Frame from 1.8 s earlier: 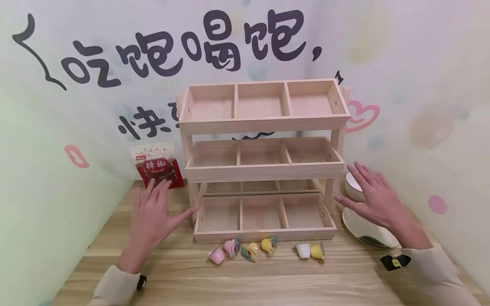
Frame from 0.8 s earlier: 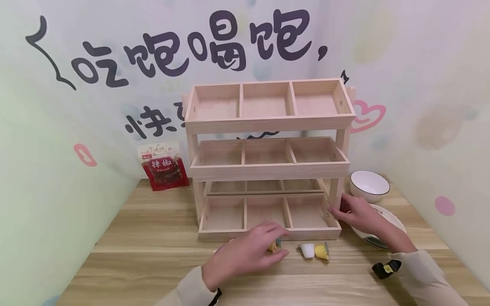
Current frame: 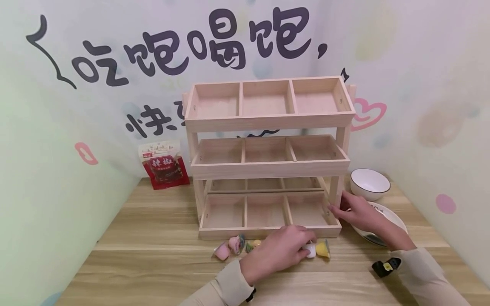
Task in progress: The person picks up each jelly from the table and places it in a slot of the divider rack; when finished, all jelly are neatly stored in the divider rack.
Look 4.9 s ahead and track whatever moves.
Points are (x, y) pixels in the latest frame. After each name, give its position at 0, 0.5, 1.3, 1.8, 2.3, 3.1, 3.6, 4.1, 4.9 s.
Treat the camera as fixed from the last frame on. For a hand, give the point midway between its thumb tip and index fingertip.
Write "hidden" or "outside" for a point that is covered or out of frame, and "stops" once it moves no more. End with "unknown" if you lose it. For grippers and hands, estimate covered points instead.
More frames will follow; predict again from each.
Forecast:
white jelly cup: (310, 250) (311, 255) (310, 253) (301, 217) (300, 205) (300, 210) stops
left hand: (311, 247) (310, 263) (317, 257) (307, 223) (305, 207) (302, 214) (303, 214) (327, 243) (320, 254)

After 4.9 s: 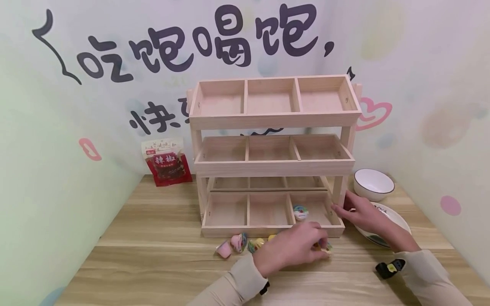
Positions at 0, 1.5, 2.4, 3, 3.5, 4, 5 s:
yellow jelly cup: (324, 249) (326, 251) (320, 210) (320, 212) (318, 212) stops
left hand: (324, 254) (327, 252) (323, 210) (322, 214) stops

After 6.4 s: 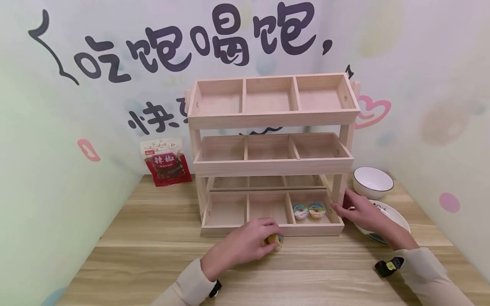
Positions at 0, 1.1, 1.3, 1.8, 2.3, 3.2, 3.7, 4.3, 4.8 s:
orange-yellow jelly cup: (274, 241) (277, 244) (280, 245) (279, 247) (279, 248) (283, 234) (279, 210) stops
left hand: (280, 241) (276, 249) (278, 250) (275, 253) (282, 249) (286, 236) (283, 211) stops

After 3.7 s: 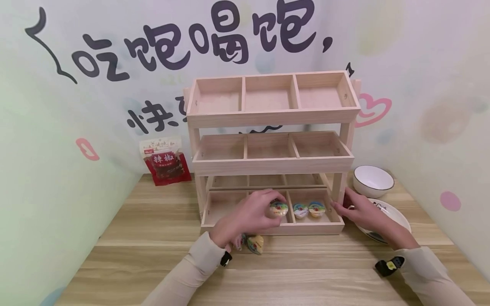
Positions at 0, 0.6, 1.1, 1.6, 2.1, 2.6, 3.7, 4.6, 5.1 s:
orange-yellow jelly cup: (255, 244) (255, 244) (255, 244) (255, 244) (255, 244) (257, 245) (261, 251) (262, 215) (262, 208)
left hand: (283, 210) (285, 212) (285, 211) (277, 207) (260, 227) (259, 244) (267, 257) (271, 215) (268, 210)

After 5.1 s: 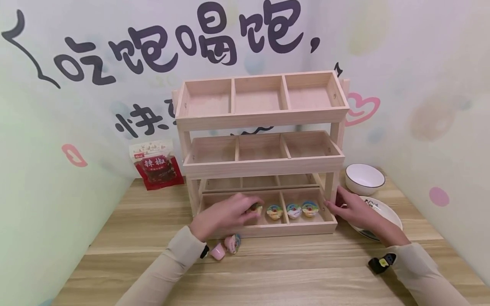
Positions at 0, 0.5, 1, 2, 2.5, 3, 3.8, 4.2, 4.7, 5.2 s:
pink jelly cup: (232, 243) (232, 243) (232, 243) (232, 243) (232, 243) (235, 243) (242, 249) (245, 250) (244, 231) (231, 204)
left hand: (261, 212) (262, 216) (263, 215) (261, 211) (241, 219) (237, 239) (243, 249) (245, 248) (240, 229) (228, 202)

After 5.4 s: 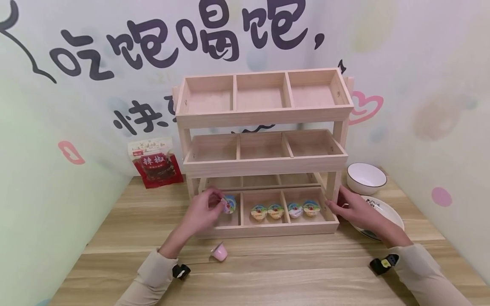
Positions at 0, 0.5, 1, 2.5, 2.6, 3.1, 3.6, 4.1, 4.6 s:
pink jelly cup: (228, 205) (232, 214) stops
pink jelly cup: (220, 252) (220, 252) (220, 252) (220, 252) (220, 252) (220, 252) (227, 257) (230, 252) (225, 215)
left hand: (224, 201) (227, 210) (228, 213) (231, 215) (228, 213) (219, 242) (228, 254) (232, 253) (227, 218)

